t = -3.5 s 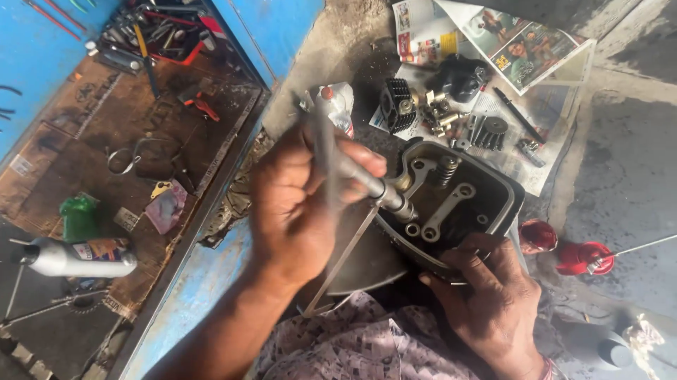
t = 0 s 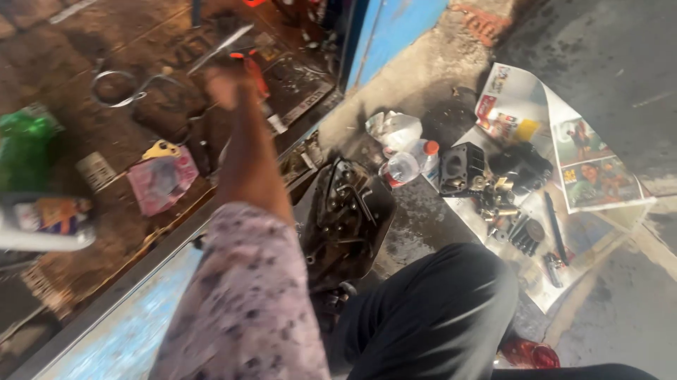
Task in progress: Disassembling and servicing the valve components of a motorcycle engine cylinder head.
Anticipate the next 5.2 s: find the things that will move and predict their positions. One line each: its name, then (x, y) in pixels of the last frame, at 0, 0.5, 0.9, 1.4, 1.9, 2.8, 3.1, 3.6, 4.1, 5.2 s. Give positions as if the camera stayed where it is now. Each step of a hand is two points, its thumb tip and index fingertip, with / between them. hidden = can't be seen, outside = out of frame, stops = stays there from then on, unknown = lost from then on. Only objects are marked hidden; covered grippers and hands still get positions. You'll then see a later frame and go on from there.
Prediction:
T-handle socket wrench: (235, 65) (270, 95) (327, 128) (616, 295) stops
left hand: (244, 49)/(228, 52) (261, 92)/(247, 85) (401, 207)/(394, 208) outside outside outside outside/(656, 337) outside/(649, 346) outside outside

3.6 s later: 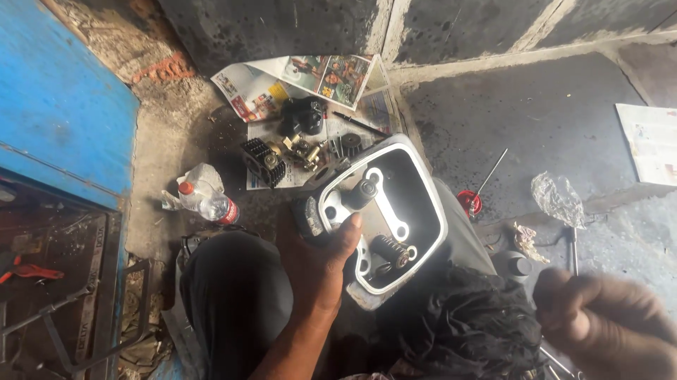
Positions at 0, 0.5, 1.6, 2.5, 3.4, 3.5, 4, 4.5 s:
motorcycle cylinder head: (372, 220) (371, 221) (383, 233) (392, 227) (404, 234) (388, 224) (371, 221) (376, 226)
left hand: (357, 221)/(322, 197) (358, 224)/(326, 186) (384, 240)/(351, 206) (405, 258)/(356, 220) (403, 283)/(336, 233) (378, 262)/(325, 219) (327, 227)/(328, 202) (337, 231)/(312, 188)
right hand: (496, 325)/(500, 307) (487, 317)/(479, 300) (428, 289)/(425, 268) (426, 298)/(423, 281) (450, 294)/(424, 296) (467, 302)/(450, 298) (471, 309)/(473, 294) (504, 290)/(500, 276)

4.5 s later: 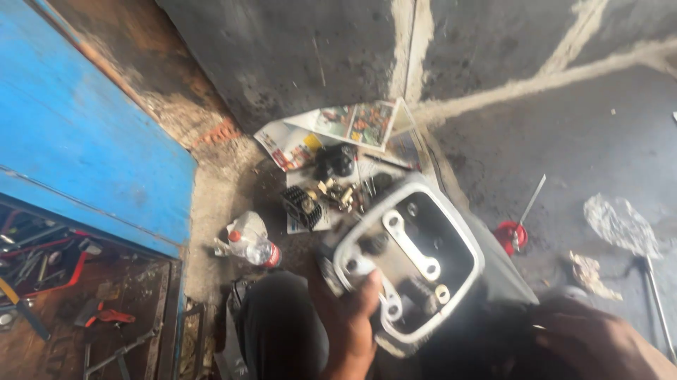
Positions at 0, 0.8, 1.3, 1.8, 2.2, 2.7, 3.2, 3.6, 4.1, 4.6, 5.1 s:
motorcycle cylinder head: (402, 264) (315, 250) (352, 241) (387, 232) (414, 225) (458, 250) (457, 242) (456, 245) (464, 262) (443, 256) (436, 237)
left hand: (365, 270)/(343, 230) (309, 282)/(277, 253) unknown
right hand: (559, 330)/(552, 314) (674, 242)/(658, 239) (440, 195)/(432, 197) (460, 159)/(448, 159) (491, 254)/(484, 203) (486, 318)/(497, 224) (486, 303)/(509, 216) (496, 293)/(524, 215) (503, 327)/(523, 217) (498, 327)/(495, 216) (488, 305)/(502, 210)

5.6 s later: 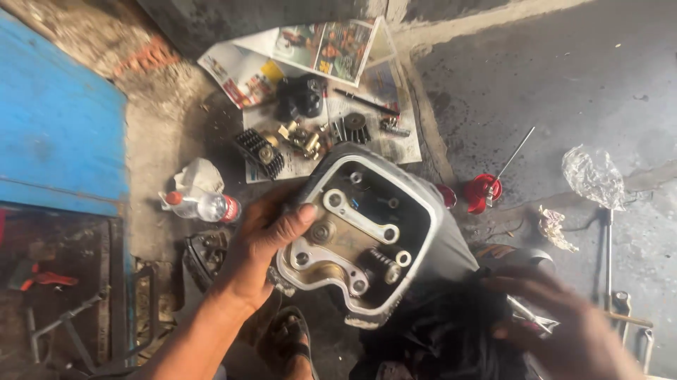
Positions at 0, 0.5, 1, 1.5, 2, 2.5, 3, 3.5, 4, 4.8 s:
motorcycle cylinder head: (354, 232) (338, 224) (354, 222) (362, 222) (371, 226) (370, 185) (317, 282) (348, 291) (319, 301) (319, 301)
black cloth rag: (444, 327) (517, 301) (425, 271) (444, 237) (443, 240) (533, 295) (518, 277) (565, 246) (474, 27) (446, 170)
left hand: (310, 215)/(320, 188) (287, 200)/(302, 198) (306, 204)/(319, 202) (290, 182)/(328, 187) (358, 232)/(353, 187) (365, 221)/(338, 154) (341, 319)/(347, 304) outside/(359, 287) (286, 145)/(368, 96) (402, 102)/(456, 72)
right hand: (502, 327)/(486, 282) (501, 351)/(490, 321) (432, 288)/(410, 272) (482, 234)/(485, 202) (452, 219)/(453, 197) (625, 294)/(576, 246) (595, 247)/(564, 246) (587, 152)/(570, 148) (505, 108)/(500, 98) (469, 141)/(491, 110)

